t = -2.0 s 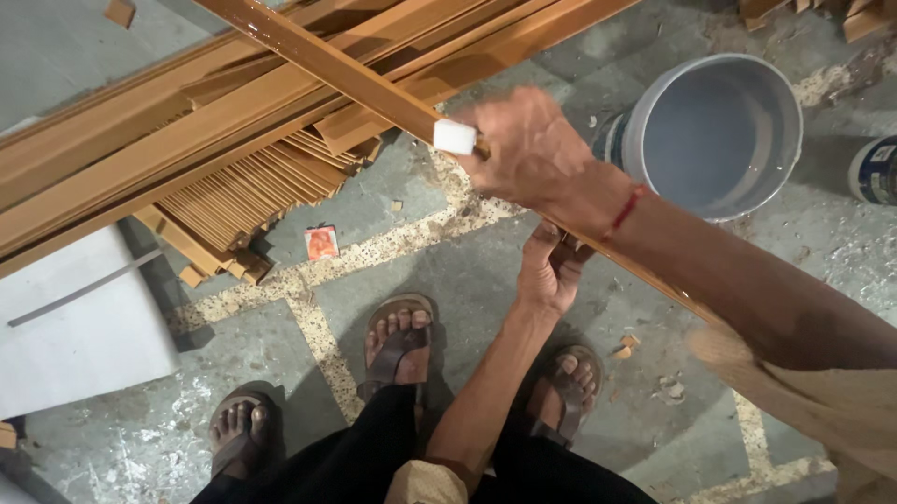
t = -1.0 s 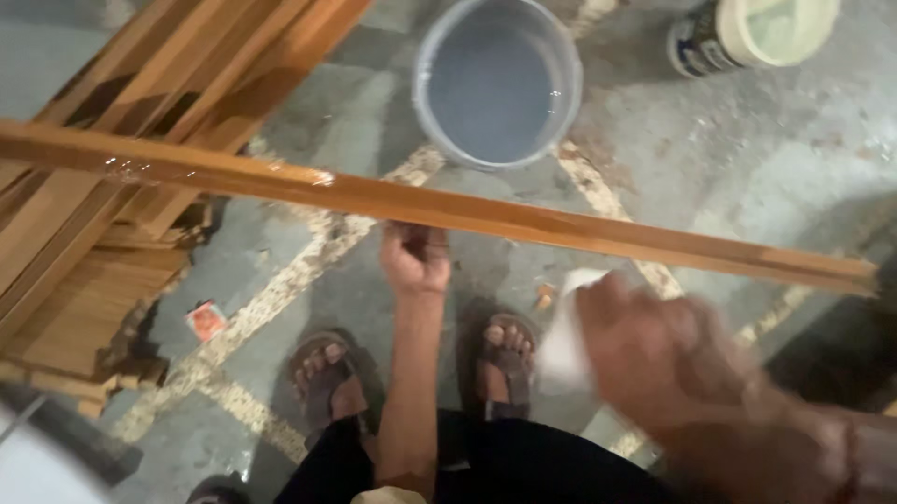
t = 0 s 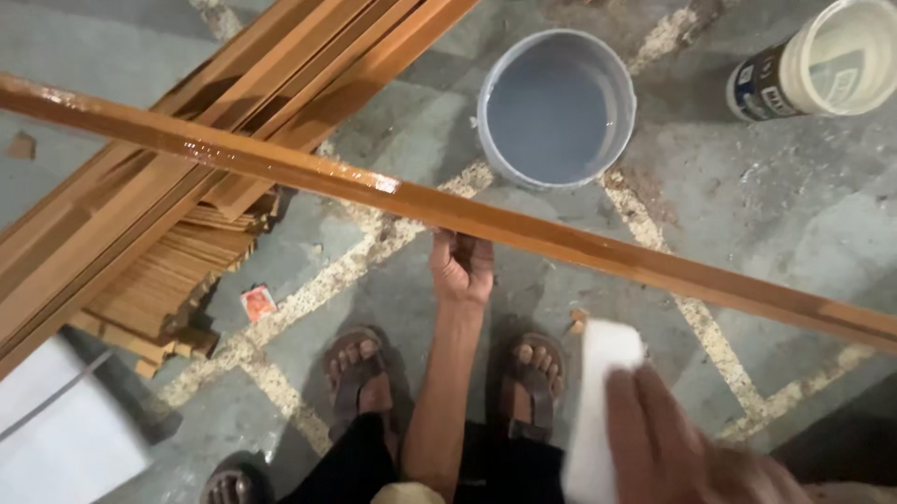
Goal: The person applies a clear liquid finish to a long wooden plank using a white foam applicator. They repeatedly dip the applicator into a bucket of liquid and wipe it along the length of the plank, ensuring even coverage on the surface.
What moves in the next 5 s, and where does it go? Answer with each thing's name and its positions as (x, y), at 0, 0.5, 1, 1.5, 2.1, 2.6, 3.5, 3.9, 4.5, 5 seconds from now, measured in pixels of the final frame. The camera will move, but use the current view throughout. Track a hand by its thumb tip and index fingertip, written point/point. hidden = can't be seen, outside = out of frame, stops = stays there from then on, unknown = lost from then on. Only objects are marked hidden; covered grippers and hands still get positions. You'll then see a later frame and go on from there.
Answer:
long brown angled wooden plank: (442, 210) (426, 222) (422, 225) (431, 211) (436, 198) (419, 192) (414, 193) (418, 193) (416, 190) (425, 197)
white foam applicator: (600, 413) (602, 114) (579, 98) (638, 119) (620, 245) (537, 235) (516, 213) (639, 232) (538, 216) (564, 226)
left hand: (441, 228)/(446, 220) (373, 212)/(386, 205) (440, 235)/(456, 216) (437, 236)/(444, 216) (432, 221)/(444, 208) (434, 220)/(445, 204) (431, 219)/(442, 207) (429, 220)/(442, 204) (425, 214)/(438, 198) (419, 219)/(433, 204)
right hand: (630, 408)/(628, 372) (595, 137)/(611, 98) (589, 120)/(609, 102) (650, 123)/(649, 139) (619, 253)/(616, 225) (540, 247)/(532, 213) (528, 216)/(536, 215) (635, 244)/(643, 236) (550, 226)/(546, 211) (571, 227)/(561, 227)

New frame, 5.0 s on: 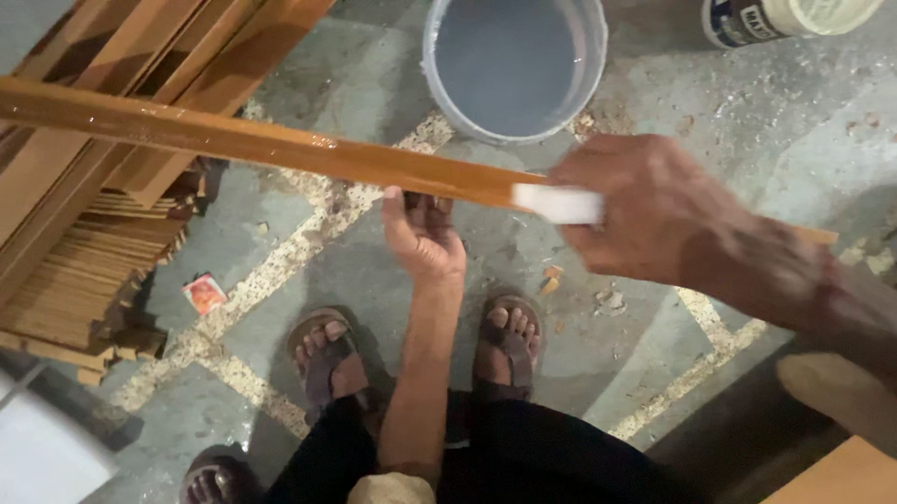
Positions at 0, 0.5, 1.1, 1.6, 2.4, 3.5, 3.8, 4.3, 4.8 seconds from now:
long brown angled wooden plank: (392, 167) (391, 175) (372, 164) (381, 174) (379, 181) (382, 183) (386, 180) (382, 172) (385, 188)
white foam applicator: (558, 203) (602, 212) (422, 141) (533, 179) (445, 166) (555, 217) (589, 13) (592, 23) (657, 90)
left hand: (387, 194)/(403, 173) (391, 195)/(405, 159) (403, 196)/(409, 167) (407, 200)/(405, 180) (414, 198)/(423, 185) (417, 203)/(414, 189) (392, 207)/(400, 187) (376, 201)/(382, 177) (354, 209)/(368, 176)
right hand: (567, 204)/(554, 203) (629, 224)/(613, 219) (434, 166)/(440, 143) (552, 196)/(560, 179) (468, 180)/(489, 155) (568, 229)/(585, 217) (576, 56)/(599, 9) (635, 13)/(638, 15) (659, 106)/(666, 110)

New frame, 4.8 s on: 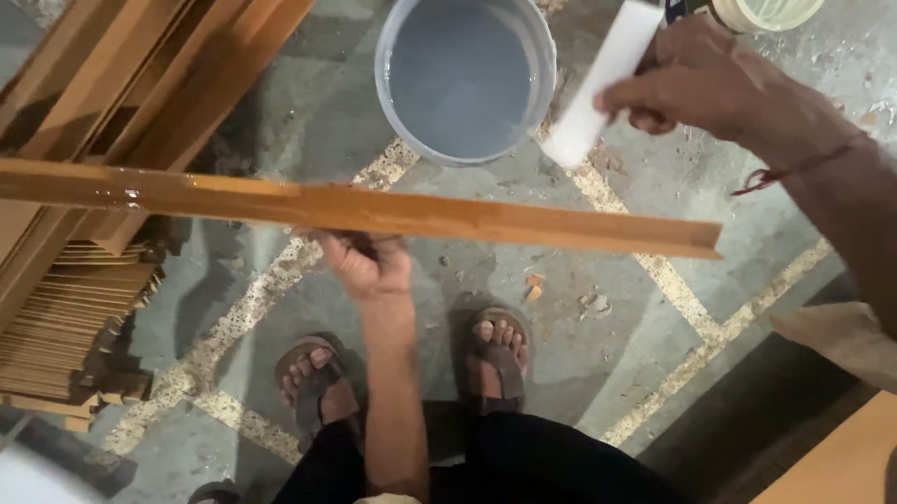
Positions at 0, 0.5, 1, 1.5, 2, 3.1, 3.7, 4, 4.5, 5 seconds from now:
long brown angled wooden plank: (343, 209) (351, 196) (356, 195) (341, 197) (354, 200) (338, 195) (332, 194) (336, 194) (340, 196) (342, 200)
white foam applicator: (603, 84) (585, 150) (467, 163) (369, 163) (511, 185) (417, 181) (357, 150) (377, 163) (486, 172) (601, 188)
left hand: (313, 234)/(325, 199) (354, 223)/(369, 188) (374, 223)/(371, 199) (373, 221)/(393, 183) (374, 219)/(388, 196) (373, 211)/(384, 191) (370, 211)/(384, 186) (375, 208)/(387, 189) (368, 210)/(375, 194) (361, 217)/(369, 202)
right hand: (605, 101)/(615, 103) (578, 175)/(576, 160) (472, 173)/(475, 145) (399, 188)/(404, 161) (546, 201)/(545, 186) (451, 188)/(452, 163) (382, 175)/(400, 141) (399, 187)/(412, 155) (510, 188)/(524, 168) (616, 210)/(634, 186)

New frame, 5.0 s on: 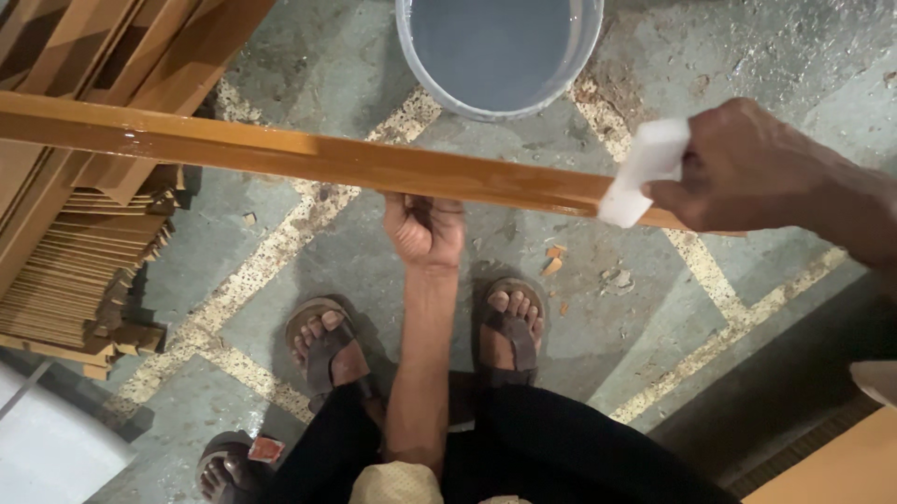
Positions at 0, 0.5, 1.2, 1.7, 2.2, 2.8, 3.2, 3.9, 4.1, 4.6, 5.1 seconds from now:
long brown angled wooden plank: (364, 165) (385, 170) (358, 153) (355, 150) (364, 146) (365, 141) (354, 140) stops
white foam applicator: (645, 169) (728, 188) (546, 37) outside (656, 56) (623, 221) (508, 201) (471, 173) (599, 194) (605, 167) (573, 184)
left hand: (384, 184)/(393, 169) (373, 182)/(386, 176) (415, 181)/(419, 165) (438, 189)/(443, 164) (433, 184)/(441, 163) (431, 182)/(443, 161) (434, 180)/(442, 159) (434, 177)/(440, 156) (428, 179)/(440, 162) (415, 177)/(429, 156) (416, 175)/(434, 157)
right hand: (660, 195)/(681, 170) (747, 216)/(756, 195) (550, 46)/(538, 22) outside/(623, 1) (678, 59)/(665, 87) (619, 242)/(617, 194) (510, 219)/(507, 172) (506, 181)/(523, 159) (637, 212)/(632, 194) (617, 199)/(622, 178) (585, 197)/(592, 170)

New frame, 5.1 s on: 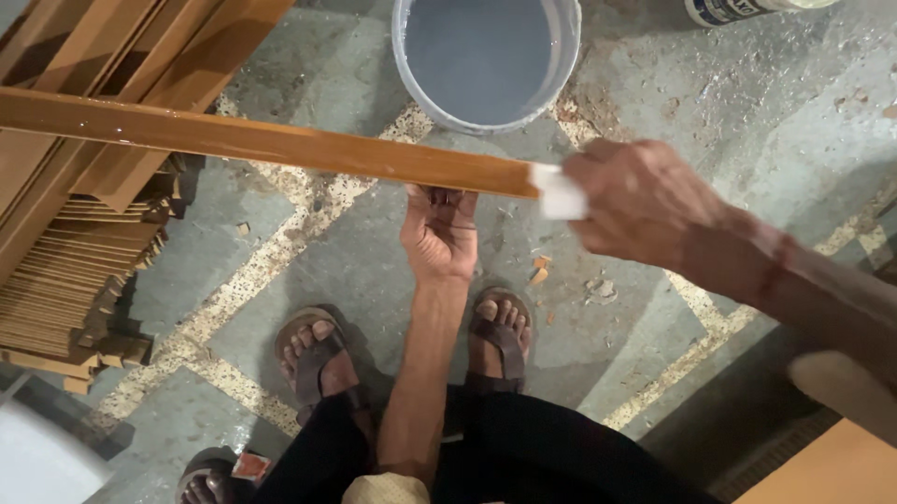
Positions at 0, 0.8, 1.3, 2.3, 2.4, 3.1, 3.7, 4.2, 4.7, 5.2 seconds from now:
long brown angled wooden plank: (353, 154) (363, 158) (358, 157) (356, 159) (358, 160) (371, 155) (365, 159) (368, 160) (374, 162) (402, 167)
white foam applicator: (558, 193) (622, 195) (649, 72) (589, 31) (601, 42) (595, 143) (687, 177) (540, 194) (648, 214) (741, 229)
left hand: (409, 189)/(425, 171) (411, 194)/(427, 172) (410, 193)/(422, 170) (440, 203)/(450, 181) (439, 202)/(448, 184) (436, 195)/(449, 169) (436, 196)/(446, 168) (433, 194)/(448, 173) (430, 195)/(444, 175) (431, 197)/(444, 180)
right hand: (569, 206)/(575, 181) (642, 214)/(641, 197) (619, 118)/(631, 72) (592, 37)/(600, 13) (605, 64)/(609, 35) (596, 163)/(593, 140) (683, 202)/(683, 163) (561, 189)/(545, 172) (657, 220)/(650, 199) (755, 239)/(746, 215)

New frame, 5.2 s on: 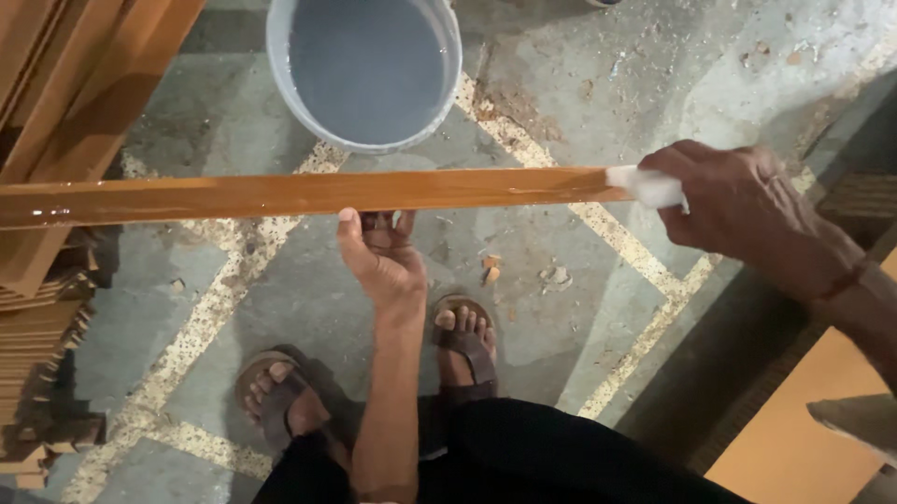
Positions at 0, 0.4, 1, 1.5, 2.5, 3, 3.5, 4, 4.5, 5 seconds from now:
long brown angled wooden plank: (308, 193) (327, 193) (331, 192) (337, 190) (357, 197) (354, 197) (359, 193) (354, 192) (329, 194) (315, 188)
white foam applicator: (646, 186) (638, 170) (538, 194) (640, 200) (640, 200) (623, 206) (736, 173) (686, 196) (659, 162) (511, 204)
right hand: (661, 193)/(647, 172) (645, 185)/(636, 161) (548, 201)/(535, 175) (650, 202)/(640, 186) (640, 209)/(638, 179) (636, 219)/(623, 189) (720, 181)/(725, 164) (687, 200)/(675, 180) (643, 189)/(639, 165) (525, 199)/(503, 177)

